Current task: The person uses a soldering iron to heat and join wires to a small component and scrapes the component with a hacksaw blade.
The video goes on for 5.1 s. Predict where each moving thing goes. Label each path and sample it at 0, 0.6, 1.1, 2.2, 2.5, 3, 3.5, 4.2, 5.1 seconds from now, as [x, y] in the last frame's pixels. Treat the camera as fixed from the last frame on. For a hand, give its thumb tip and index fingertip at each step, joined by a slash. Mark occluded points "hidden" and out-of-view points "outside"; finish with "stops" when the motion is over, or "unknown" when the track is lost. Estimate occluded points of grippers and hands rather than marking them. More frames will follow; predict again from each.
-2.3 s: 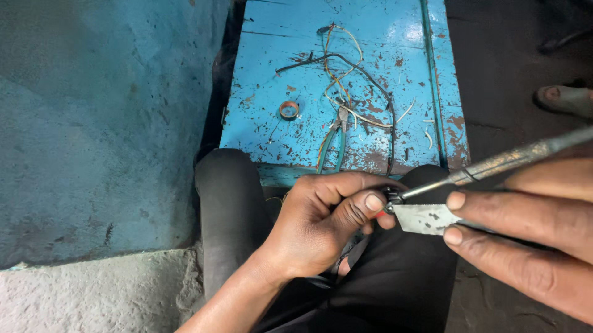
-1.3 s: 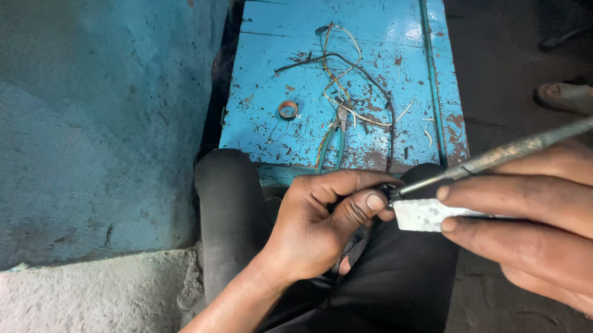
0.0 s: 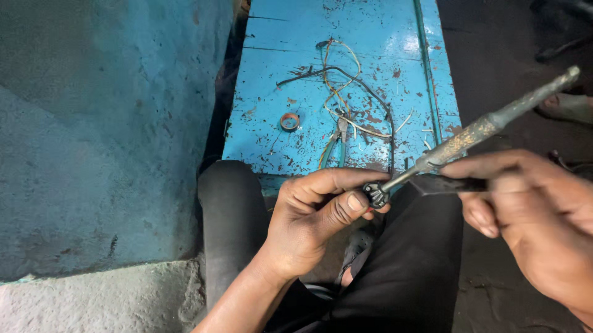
red-handled soldering iron: [414, 171] [386, 122] [366, 106] [399, 133] [404, 133] [406, 135] [403, 133] [396, 137] [396, 138]
flat hacksaw blade piece: [463, 185] [446, 154] [428, 132] [429, 174] [437, 174] [431, 179] [429, 175] [420, 163] [422, 178]
left hand: [362, 200]/[380, 177] [348, 152]/[367, 137] [336, 130]/[355, 121] [362, 151]/[379, 135] [365, 152]/[381, 135] [367, 153]/[379, 136] [366, 152]/[378, 136] [363, 158]/[369, 140] [363, 159]/[372, 142]
right hand: [500, 182]/[456, 168] [437, 151]/[461, 140] [452, 132]/[437, 124] [409, 160]/[428, 161] [422, 156]/[436, 160] [418, 163]/[428, 167] [418, 161]/[427, 166] [407, 153]/[415, 147] [399, 166]/[416, 165]

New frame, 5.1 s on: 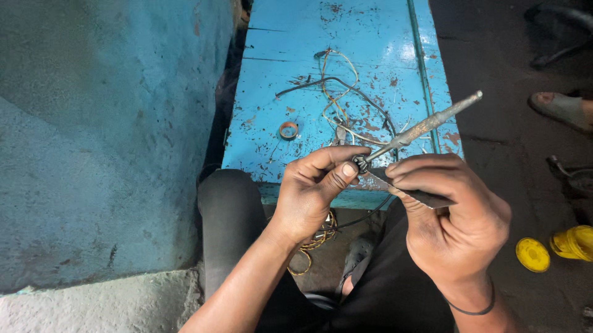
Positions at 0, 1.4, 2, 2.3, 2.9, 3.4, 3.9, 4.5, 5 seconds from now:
red-handled soldering iron: [386, 148] [366, 144] [372, 146] [376, 150] [384, 156] [388, 158] [380, 146] [385, 153] [387, 152]
flat hacksaw blade piece: [410, 188] [406, 158] [410, 192] [395, 210] [387, 218] [385, 218] [399, 187] [425, 176] [419, 163]
left hand: [355, 170]/[363, 152] [347, 173]/[345, 153] [341, 166]/[357, 155] [346, 169]/[361, 158] [348, 170]/[365, 162] [355, 176]/[363, 162] [351, 173]/[356, 153] [352, 175]/[365, 160] [357, 176]/[362, 158]
right hand: [388, 177]/[404, 175] [390, 159]/[401, 152] [391, 187]/[404, 179] [382, 204]/[384, 194] [381, 227]/[379, 206] [389, 217]/[378, 205] [395, 176]/[397, 171] [410, 183]/[421, 172] [398, 171]/[415, 155]

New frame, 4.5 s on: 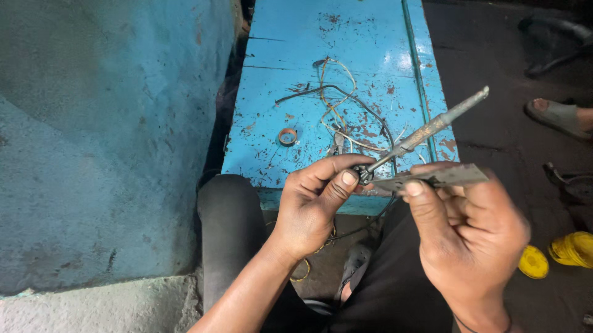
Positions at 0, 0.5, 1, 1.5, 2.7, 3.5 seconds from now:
red-handled soldering iron: [389, 155] [390, 155] [390, 157] [375, 151] [394, 162] [387, 152]
flat hacksaw blade piece: [428, 179] [422, 166] [419, 162] [423, 201] [401, 208] [435, 199]
left hand: [356, 177]/[369, 162] [361, 178]/[365, 161] [365, 184]/[356, 163] [343, 170]/[360, 160] [364, 182]/[364, 165] [354, 171]/[369, 160]
right hand: [414, 185]/[425, 174] [402, 173]/[419, 158] [396, 164]/[416, 154] [415, 195]/[427, 189] [395, 200]/[392, 189] [417, 183]/[432, 184]

